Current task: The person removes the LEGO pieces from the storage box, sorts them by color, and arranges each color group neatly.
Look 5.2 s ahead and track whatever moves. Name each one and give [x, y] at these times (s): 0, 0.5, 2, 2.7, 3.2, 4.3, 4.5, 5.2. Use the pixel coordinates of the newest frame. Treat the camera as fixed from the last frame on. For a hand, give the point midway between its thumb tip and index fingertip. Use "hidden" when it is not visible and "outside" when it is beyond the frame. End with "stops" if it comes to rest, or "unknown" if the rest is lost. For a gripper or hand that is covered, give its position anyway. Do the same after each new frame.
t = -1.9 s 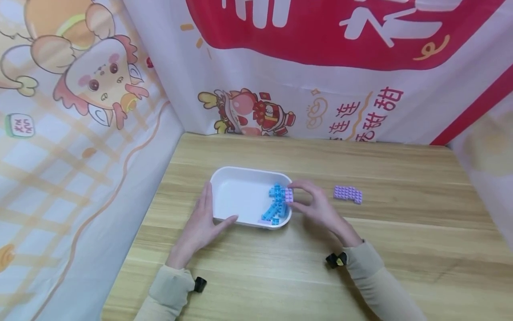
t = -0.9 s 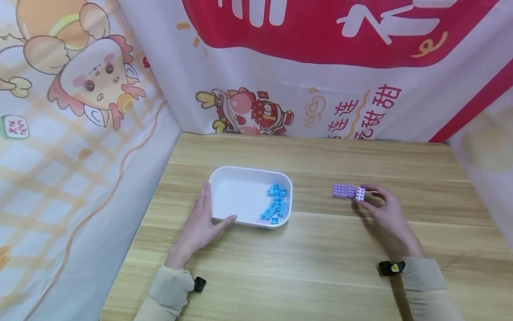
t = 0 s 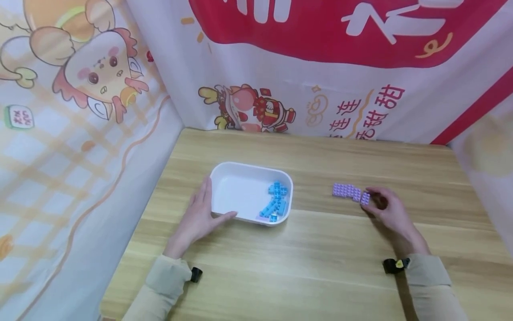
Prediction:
purple LEGO brick: [262, 218] [262, 218] hidden [256, 213] [255, 212] [259, 192] [267, 188] [293, 188]
right hand: [359, 198] [343, 171] [256, 220] [248, 212] [252, 213] [255, 194] [261, 190] [289, 188]

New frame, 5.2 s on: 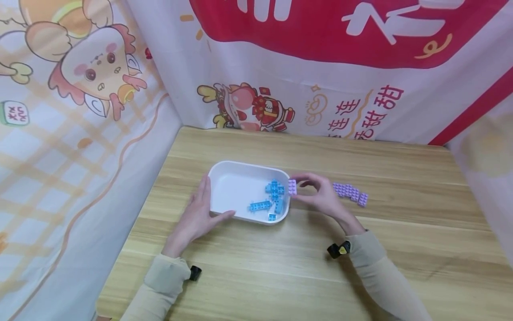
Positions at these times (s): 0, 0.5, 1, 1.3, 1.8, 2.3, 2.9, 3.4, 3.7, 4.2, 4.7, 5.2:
purple LEGO brick: [292, 187] [325, 187] [348, 193] [360, 195] [376, 201] [371, 202] stops
right hand: [288, 188] [322, 188] [345, 194] [356, 197] [371, 201] [367, 203] [363, 200] [345, 184] [325, 186] [285, 187] [255, 197] [251, 206]

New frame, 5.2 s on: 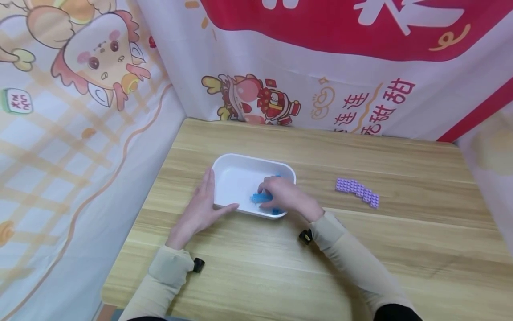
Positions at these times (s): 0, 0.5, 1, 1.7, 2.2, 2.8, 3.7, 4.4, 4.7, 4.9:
long blue LEGO piece: [261, 198] [259, 190] [262, 185] [263, 183] [283, 184] [325, 194] [336, 207] stops
right hand: [255, 201] [253, 191] [253, 187] [255, 181] [275, 183] [319, 193] [330, 207] [309, 186] [297, 180] [288, 181]

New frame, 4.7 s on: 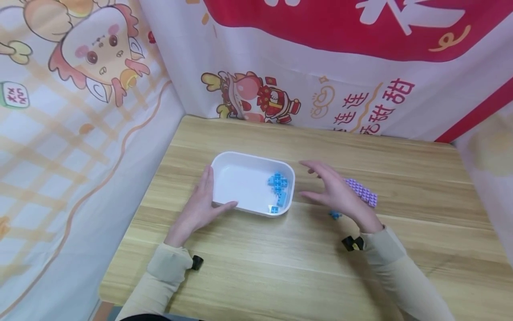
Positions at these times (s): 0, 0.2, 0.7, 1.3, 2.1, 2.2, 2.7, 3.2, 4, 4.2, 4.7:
long blue LEGO piece: [277, 183] [277, 183] [277, 183] [276, 186] [275, 185] [275, 184] [276, 183] [273, 181] [300, 181] [311, 184] [331, 192]
right hand: [296, 178] [288, 180] [271, 183] [266, 186] [266, 185] [267, 184] [270, 183] [268, 181] [296, 182] [306, 185] [326, 193]

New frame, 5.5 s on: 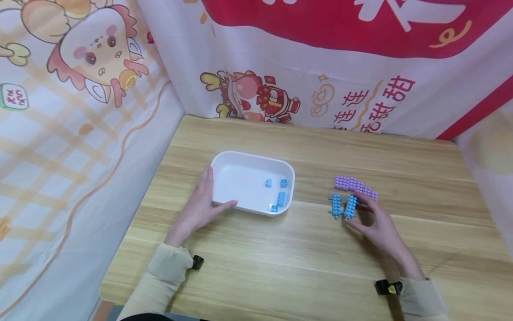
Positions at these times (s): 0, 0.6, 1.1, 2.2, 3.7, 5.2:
small blue LEGO brick: [268, 183] [268, 183] [268, 183] [268, 183] [266, 185] [313, 191]
right hand: [345, 206] [346, 209] [346, 201] [286, 176] [261, 187] [311, 194]

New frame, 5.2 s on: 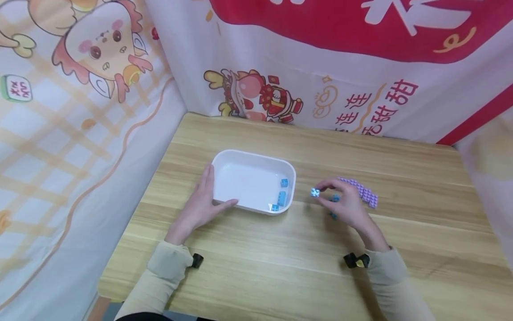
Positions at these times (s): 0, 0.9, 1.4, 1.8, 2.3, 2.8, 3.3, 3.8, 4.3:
small blue LEGO brick: [315, 192] [362, 208] [362, 215] stops
right hand: [312, 194] [356, 208] [358, 216] [358, 214] [339, 196] [308, 184] [279, 190] [274, 195] [279, 200]

